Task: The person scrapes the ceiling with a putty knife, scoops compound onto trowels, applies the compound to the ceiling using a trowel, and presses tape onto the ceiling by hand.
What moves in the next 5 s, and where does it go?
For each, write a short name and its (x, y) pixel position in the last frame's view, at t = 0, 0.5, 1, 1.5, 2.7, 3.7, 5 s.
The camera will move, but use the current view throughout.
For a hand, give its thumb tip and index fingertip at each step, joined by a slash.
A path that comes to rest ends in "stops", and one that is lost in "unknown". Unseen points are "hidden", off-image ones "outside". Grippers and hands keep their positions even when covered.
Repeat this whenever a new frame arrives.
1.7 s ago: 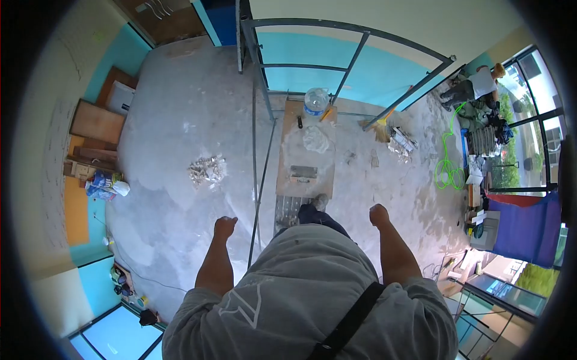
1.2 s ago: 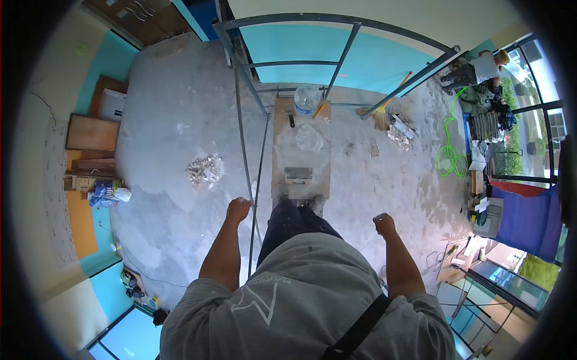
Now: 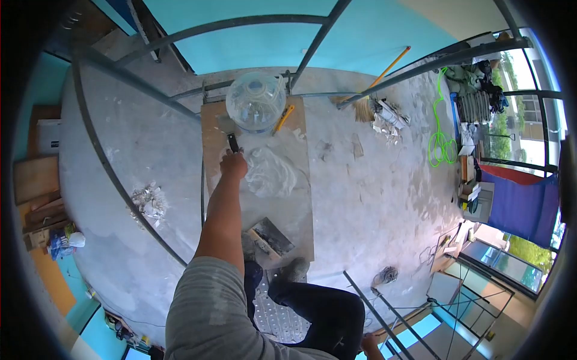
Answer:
putty knife with black handle: (231, 135) (236, 144) (231, 158) (210, 171) hidden outside outside
left hand: (239, 159)/(238, 154) (241, 156)/(236, 153) (238, 167)/(231, 165) (220, 173)/(220, 178) unknown

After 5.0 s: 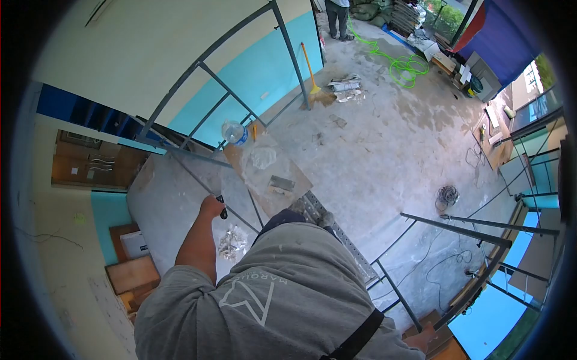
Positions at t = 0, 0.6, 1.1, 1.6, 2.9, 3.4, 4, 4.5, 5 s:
putty knife with black handle: (218, 195) (223, 191) (220, 187) (196, 68) hidden hidden hidden hidden hidden
left hand: (223, 205)/(215, 201) (228, 201)/(222, 197) (224, 199)/(219, 197) (199, 66)/(197, 69) unknown
right hand: (428, 322)/(432, 331) (428, 325)/(433, 339) (424, 313)/(433, 323) (399, 210)/(423, 209) unknown

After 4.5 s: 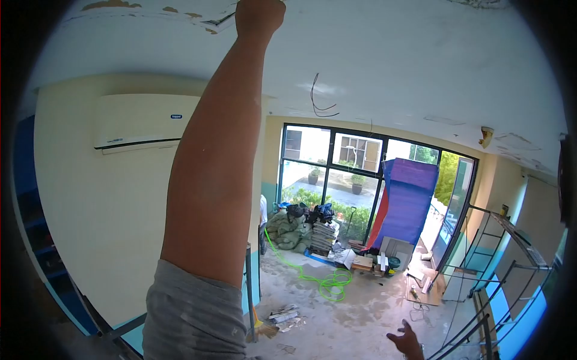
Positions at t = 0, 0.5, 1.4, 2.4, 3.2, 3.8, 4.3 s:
putty knife with black handle: hidden (234, 28) (274, 15) (276, 21) (273, 18) (276, 12) (277, 11)
left hand: outside (265, 1)/(260, 0) outside outside outside stops
right hand: (387, 338)/(406, 321) (449, 283)/(468, 245) (451, 297)/(474, 247) (452, 305)/(480, 257) (447, 308)/(474, 258) (452, 313)/(482, 266) (451, 314)/(483, 268)

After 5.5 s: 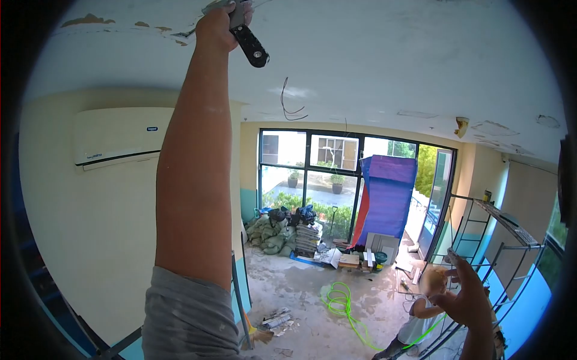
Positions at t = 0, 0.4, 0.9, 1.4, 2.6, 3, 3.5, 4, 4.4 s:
putty knife with black handle: (238, 25) (239, 21) (237, 24) (236, 27) hidden (259, 134) (273, 311) outside outside
left hand: (231, 5)/(236, 2) (229, 2)/(235, 1) (235, 10)/(232, 10) (228, 4)/(235, 2) (236, 8)/(234, 7) (273, 87)/(245, 83) (281, 306)/(265, 299) outside outside
right hand: (434, 299)/(454, 258) (434, 300)/(454, 259) (420, 302)/(443, 257) (402, 304)/(424, 259) (392, 305)/(412, 260) (360, 294)/(368, 256) (311, 330)/(292, 329) outside outside

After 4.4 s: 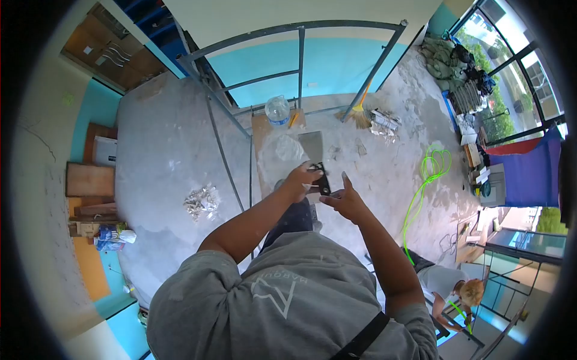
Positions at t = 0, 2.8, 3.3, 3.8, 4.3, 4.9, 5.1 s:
putty knife with black handle: (317, 164) hidden hidden hidden (240, 169) (253, 179) (258, 181)

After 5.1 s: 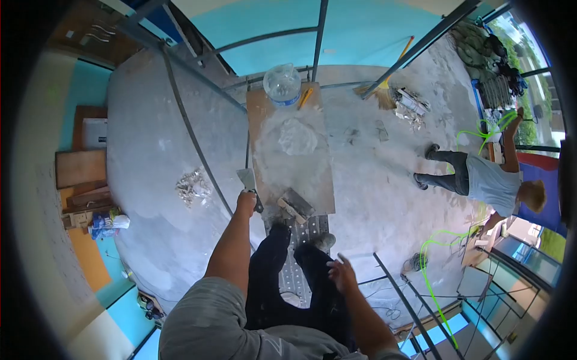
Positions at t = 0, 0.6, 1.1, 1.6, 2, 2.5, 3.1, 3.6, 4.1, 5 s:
putty knife with black handle: (252, 191) (263, 125) (263, 125) (263, 125) (263, 125) (263, 125) (263, 125) (263, 125) hidden hidden
wide trowel with wooden handle: (295, 205) (295, 205) (296, 207) (285, 172) (290, 155) (274, 147) (119, 81) hidden hidden hidden
left hand: (255, 194)/(256, 193) (262, 158)/(262, 159) (299, 213)/(294, 217) (281, 177)/(277, 177) (286, 156)/(283, 153) (267, 156)/(265, 145) (84, 119)/(84, 62) unknown
right hand: (337, 261)/(337, 254) (348, 248)/(333, 245) (350, 244)/(334, 241) (350, 242)/(335, 238) (353, 240)/(339, 236) (339, 255)/(331, 250) (399, 300)/(395, 291) (432, 332)/(432, 326) unknown

